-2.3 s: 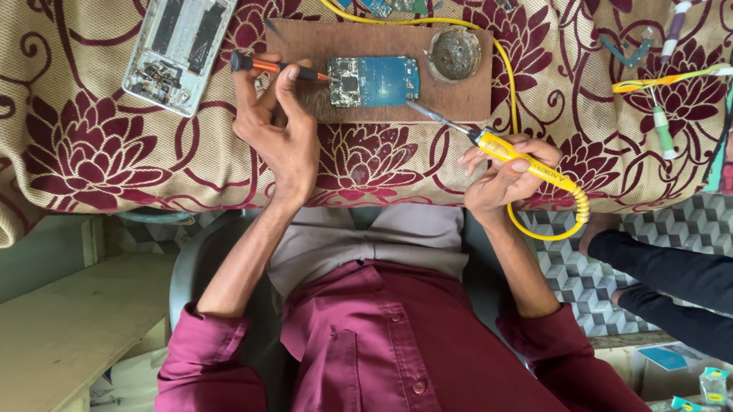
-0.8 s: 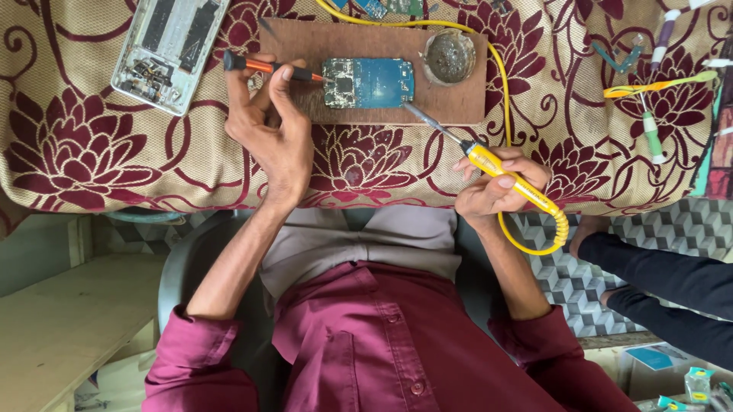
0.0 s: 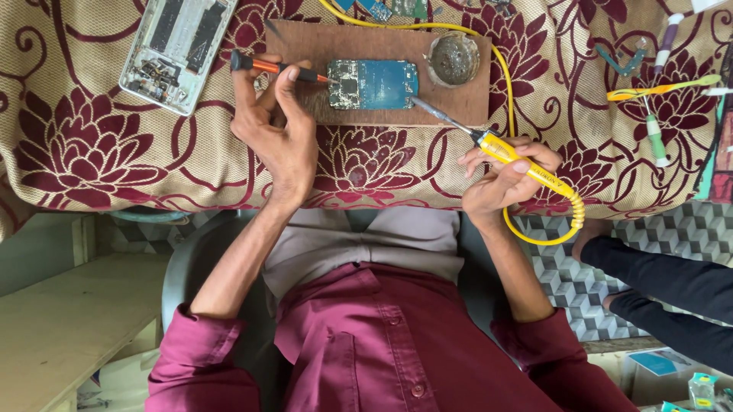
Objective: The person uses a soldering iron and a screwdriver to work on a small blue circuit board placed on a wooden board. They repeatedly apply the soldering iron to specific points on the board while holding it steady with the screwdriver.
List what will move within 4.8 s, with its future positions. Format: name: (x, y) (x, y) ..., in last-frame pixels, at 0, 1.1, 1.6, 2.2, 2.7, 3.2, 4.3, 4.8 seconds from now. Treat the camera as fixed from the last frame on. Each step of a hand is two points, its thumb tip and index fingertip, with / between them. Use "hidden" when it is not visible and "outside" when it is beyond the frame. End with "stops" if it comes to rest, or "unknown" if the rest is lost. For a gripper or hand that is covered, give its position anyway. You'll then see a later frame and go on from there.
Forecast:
yellow soldering iron: (498, 149) (497, 151) (500, 149) (515, 140) (527, 128) (503, 152) (496, 162) (491, 156)
right hand: (524, 162)/(522, 147) (521, 165)/(519, 150) (524, 162)/(522, 147) (547, 155)/(537, 134) (564, 135)/(547, 118) (531, 162)/(528, 150) (508, 176)/(520, 164) (502, 171)/(513, 162)

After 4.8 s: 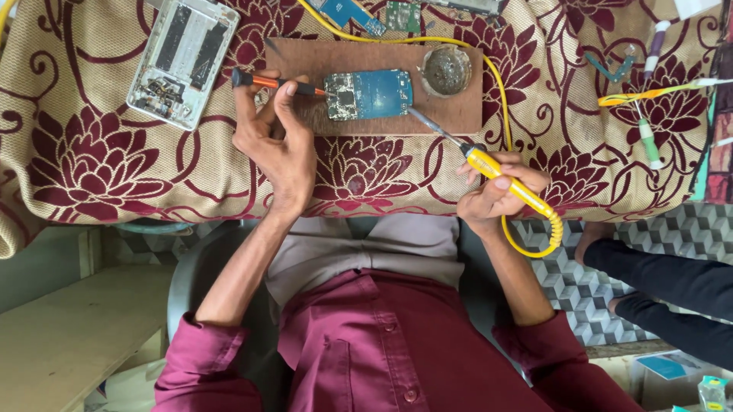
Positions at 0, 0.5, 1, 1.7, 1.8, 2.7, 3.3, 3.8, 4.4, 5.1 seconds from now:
yellow soldering iron: (484, 164) (523, 144) (562, 140) (565, 124) (571, 107) (571, 99) (529, 100) (536, 90) (535, 85) (534, 84)
right hand: (495, 177)/(506, 169) (559, 151)/(542, 140) (602, 137)/(565, 161) (624, 129)/(579, 115) (615, 125)/(574, 105) (611, 93)/(585, 101) (559, 82)/(537, 108) (567, 78)/(538, 107) (564, 75)/(540, 99) (556, 77)/(540, 93)

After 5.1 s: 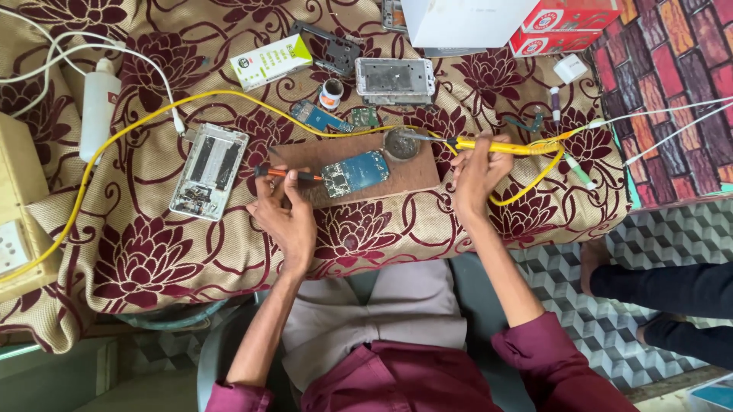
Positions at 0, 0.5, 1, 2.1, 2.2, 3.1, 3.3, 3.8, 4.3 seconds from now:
yellow soldering iron: (467, 143) (463, 143) (472, 182) (459, 178) (459, 178) (457, 178) (455, 179) (457, 184) (459, 189)
right hand: (481, 135)/(474, 148) (478, 131)/(469, 147) (500, 173)/(474, 177) (471, 177)/(470, 177) (471, 178)/(470, 175) (469, 176)/(464, 174) (469, 174)/(463, 176) (472, 180)/(466, 176) (474, 195)/(469, 188)

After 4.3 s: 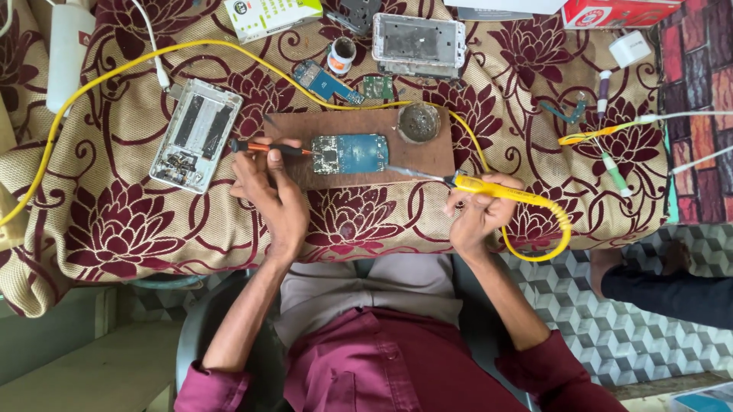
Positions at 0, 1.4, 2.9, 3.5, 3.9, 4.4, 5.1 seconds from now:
yellow soldering iron: (470, 184) (462, 192) (453, 202) (456, 200) (457, 199) (461, 190) (459, 164)
right hand: (486, 195)/(482, 183) (474, 193)/(479, 185) (461, 207)/(472, 199) (462, 205)/(474, 198) (466, 205)/(477, 195) (473, 197)/(479, 187) (476, 156)/(478, 156)

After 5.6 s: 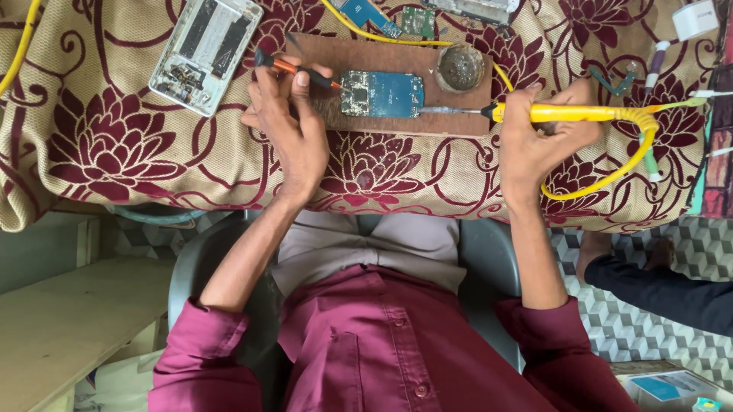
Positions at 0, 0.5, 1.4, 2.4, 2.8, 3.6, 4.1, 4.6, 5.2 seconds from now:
yellow soldering iron: (513, 112) (512, 96) (513, 93) (518, 102) (531, 124) (521, 142) (519, 140) (522, 144) (514, 147)
right hand: (527, 91)/(553, 110) (515, 57)/(523, 79) (515, 60)/(527, 82) (535, 82)/(537, 99) (562, 117)/(545, 117) (552, 137)/(535, 138) (550, 132)/(532, 136) (555, 137)/(536, 141) (544, 141)/(530, 144)

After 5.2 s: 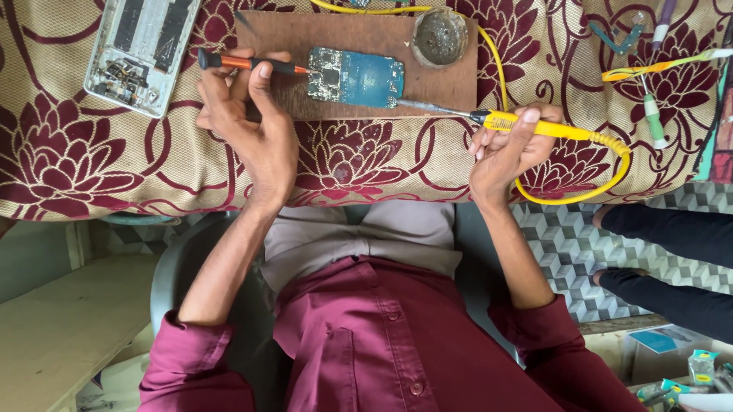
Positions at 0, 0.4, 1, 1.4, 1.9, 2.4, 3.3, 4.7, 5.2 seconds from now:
yellow soldering iron: (504, 122) (503, 120) (504, 124) (504, 121) (509, 117) (504, 117) (503, 117) (522, 110) (507, 114)
left hand: (262, 66)/(247, 50) (263, 65)/(257, 64) (266, 60)/(262, 61) (263, 62)/(252, 55) (264, 62)/(258, 60) (263, 62)/(252, 52) (264, 60)/(254, 53) (260, 74)/(237, 61) (264, 62)/(253, 53)
right hand: (536, 114)/(522, 118) (535, 114)/(519, 118) (538, 116)/(523, 119) (536, 112)/(518, 115) (545, 112)/(522, 112) (539, 109)/(515, 112) (538, 112)/(516, 113) (561, 107)/(537, 102) (546, 108)/(521, 110)

